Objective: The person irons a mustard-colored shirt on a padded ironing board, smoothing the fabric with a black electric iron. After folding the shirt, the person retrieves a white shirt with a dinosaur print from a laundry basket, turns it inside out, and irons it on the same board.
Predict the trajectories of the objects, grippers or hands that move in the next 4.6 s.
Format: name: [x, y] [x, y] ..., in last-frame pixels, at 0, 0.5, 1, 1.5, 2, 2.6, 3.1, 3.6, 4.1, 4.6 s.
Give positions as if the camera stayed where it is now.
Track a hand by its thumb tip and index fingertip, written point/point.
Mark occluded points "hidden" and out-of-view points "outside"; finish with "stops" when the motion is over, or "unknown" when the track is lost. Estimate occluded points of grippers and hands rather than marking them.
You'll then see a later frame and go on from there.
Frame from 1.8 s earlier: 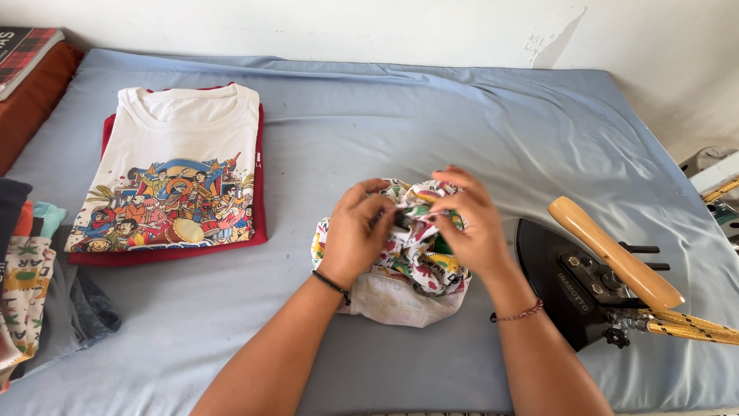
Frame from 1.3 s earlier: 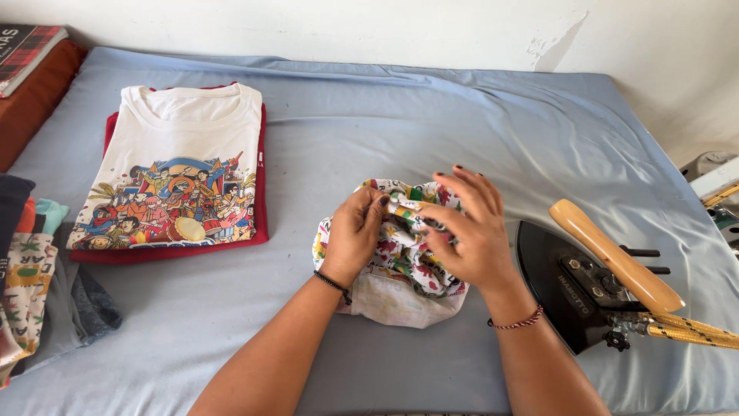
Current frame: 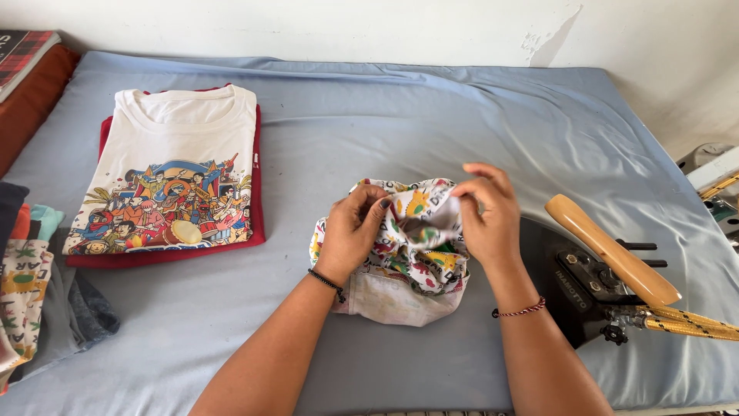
white dinosaur-print shirt: [395, 252] [391, 256] [412, 241] [406, 234] [421, 238] [444, 244] [498, 343] [454, 163] [393, 292] [426, 343]
left hand: [386, 201]/[387, 200] [383, 202]/[382, 190] [390, 212]/[388, 191] [362, 193]/[374, 186] [406, 244]/[403, 224] [383, 224]/[403, 200] [321, 240]/[341, 214] [166, 50]/outside [301, 392]/[324, 367] outside
right hand: [462, 197]/[455, 195] [411, 258]/[426, 251] [502, 175]/[502, 184] [370, 279]/[363, 255] [429, 223]/[431, 214] [538, 263]/[531, 262] outside outside [571, 304]/[568, 291] [633, 356]/[628, 340]

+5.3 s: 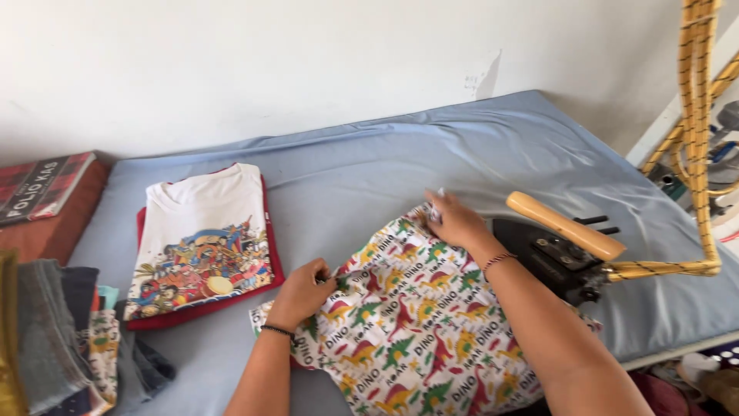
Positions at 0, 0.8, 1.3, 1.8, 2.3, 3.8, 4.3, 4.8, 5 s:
white dinosaur-print shirt: [416, 324] [400, 315] [393, 325] [399, 334] [398, 332] [424, 261] [405, 266] [404, 285] [408, 290]
black iron with wooden handle: [552, 252] [552, 252] [575, 257] [589, 260] stops
left hand: [333, 281]/[324, 278] [310, 284]/[302, 276] [283, 319]/[282, 306] [327, 251]/[318, 260] [346, 227]/[343, 218] [366, 361]/[374, 348] [296, 352]/[304, 339] [316, 215]/[300, 236] [331, 200]/[312, 217]
right hand: [431, 220]/[426, 200] [533, 232]/[535, 197] [587, 241]/[570, 213] [514, 283]/[520, 264] [515, 274]/[515, 269] [532, 306]/[524, 297] [539, 289]/[534, 283] [469, 211]/[474, 197] [468, 212]/[476, 205]

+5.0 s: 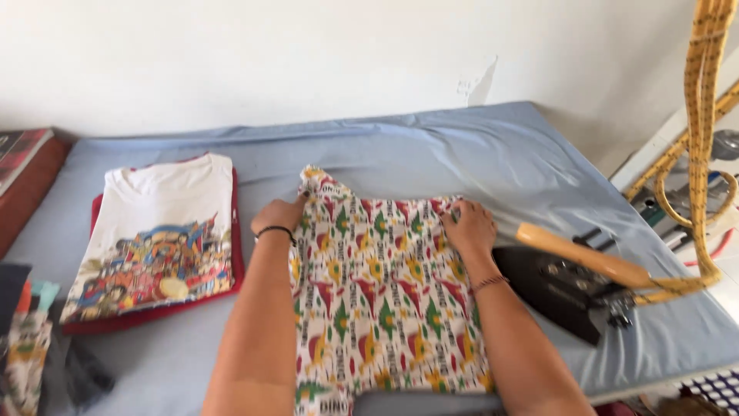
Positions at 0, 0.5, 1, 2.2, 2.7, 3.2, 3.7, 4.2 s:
white dinosaur-print shirt: [381, 295] [394, 290] [393, 295] [375, 299] [366, 294] [365, 285] [369, 293] [371, 295]
left hand: [306, 195]/[284, 211] [305, 184]/[295, 159] [296, 190]/[281, 157] [285, 330]/[254, 286] [271, 400]/[254, 351] [238, 392]/[244, 360] outside/[255, 368] [290, 312]/[295, 272]
right hand: [448, 217]/[457, 210] [463, 202]/[461, 189] [465, 214]/[458, 194] [453, 210]/[464, 180] [514, 338]/[499, 316] [530, 363]/[521, 351] [526, 381]/[520, 369] [465, 336]/[457, 287]

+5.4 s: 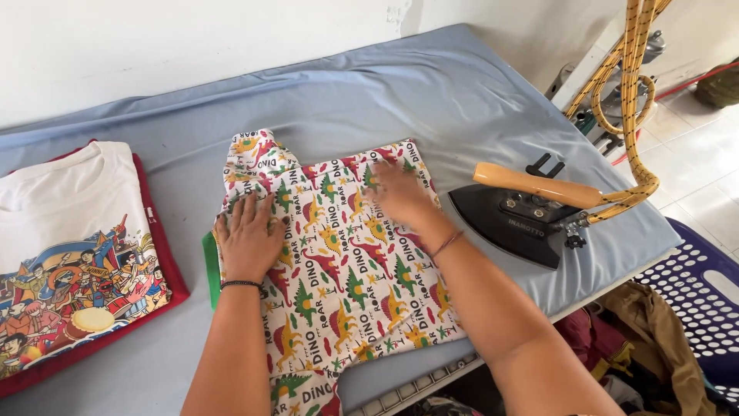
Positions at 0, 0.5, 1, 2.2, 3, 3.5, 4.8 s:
black iron with wooden handle: [522, 214] [522, 214] [522, 214] [522, 214] [517, 226] [460, 277] [397, 187]
left hand: [279, 223]/[268, 193] [284, 223]/[270, 194] [285, 225]/[270, 197] [396, 331]/[383, 287] [448, 399]/[443, 341] [446, 403]/[441, 345] [445, 398]/[442, 361]
right hand: [367, 192]/[376, 172] [363, 177]/[352, 164] [348, 217]/[332, 191] [506, 266]/[502, 231] [520, 213]/[522, 181] [475, 264]/[458, 223] [395, 167]/[384, 131]

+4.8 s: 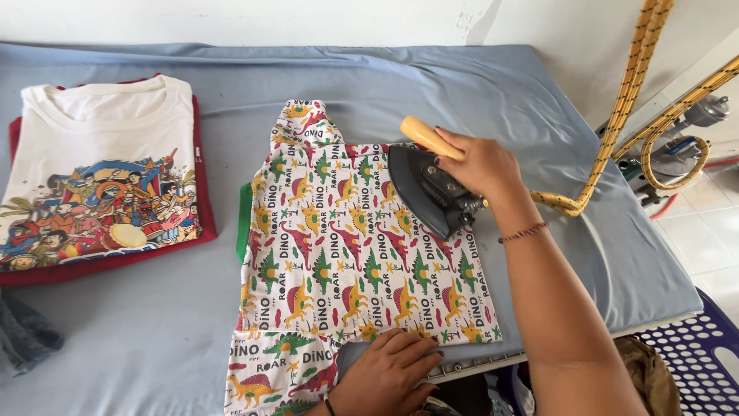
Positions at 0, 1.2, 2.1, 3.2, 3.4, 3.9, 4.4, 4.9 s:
black iron with wooden handle: [433, 185] [422, 245] [381, 247] [336, 194] [337, 218] [365, 305] [352, 292] [348, 347]
left hand: [431, 391]/[437, 356] [430, 386]/[436, 361] [430, 392]/[437, 368] [431, 394]/[438, 372] [430, 394]/[439, 371] [335, 329]/[339, 313] [247, 325]/[240, 328] [239, 298]/[229, 283]
right hand: [438, 165]/[437, 129] [435, 233]/[417, 203] [389, 236]/[367, 206] [334, 179]/[326, 141] [336, 203]/[317, 163] [365, 302]/[328, 267] [359, 275]/[332, 241] [365, 342]/[321, 322]

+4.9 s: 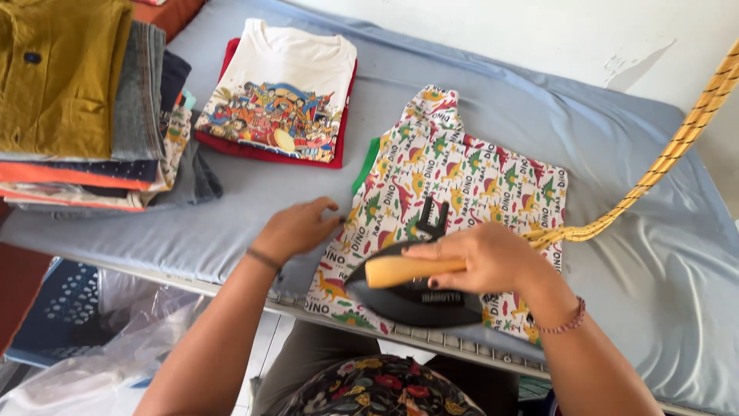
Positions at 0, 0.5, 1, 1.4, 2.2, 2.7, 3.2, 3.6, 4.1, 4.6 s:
black iron with wooden handle: [416, 287] [415, 255] [410, 175] [412, 178] [399, 275] [539, 240] [561, 246] [551, 301] [560, 226] [538, 226]
left hand: [340, 220]/[334, 209] [370, 139]/[365, 136] [368, 150]/[361, 142] [365, 149]/[361, 149] [421, 187]/[431, 155] [414, 202]/[422, 174] [412, 203]/[420, 174] [413, 202]/[422, 174] stops
right hand: [433, 286]/[405, 254] [428, 250]/[423, 210] [418, 161]/[424, 133] [422, 169]/[420, 136] [424, 295]/[400, 259] [556, 231]/[572, 205] [579, 237]/[589, 205] [577, 314]/[565, 276] [579, 217]/[593, 191] [558, 221]/[568, 198]

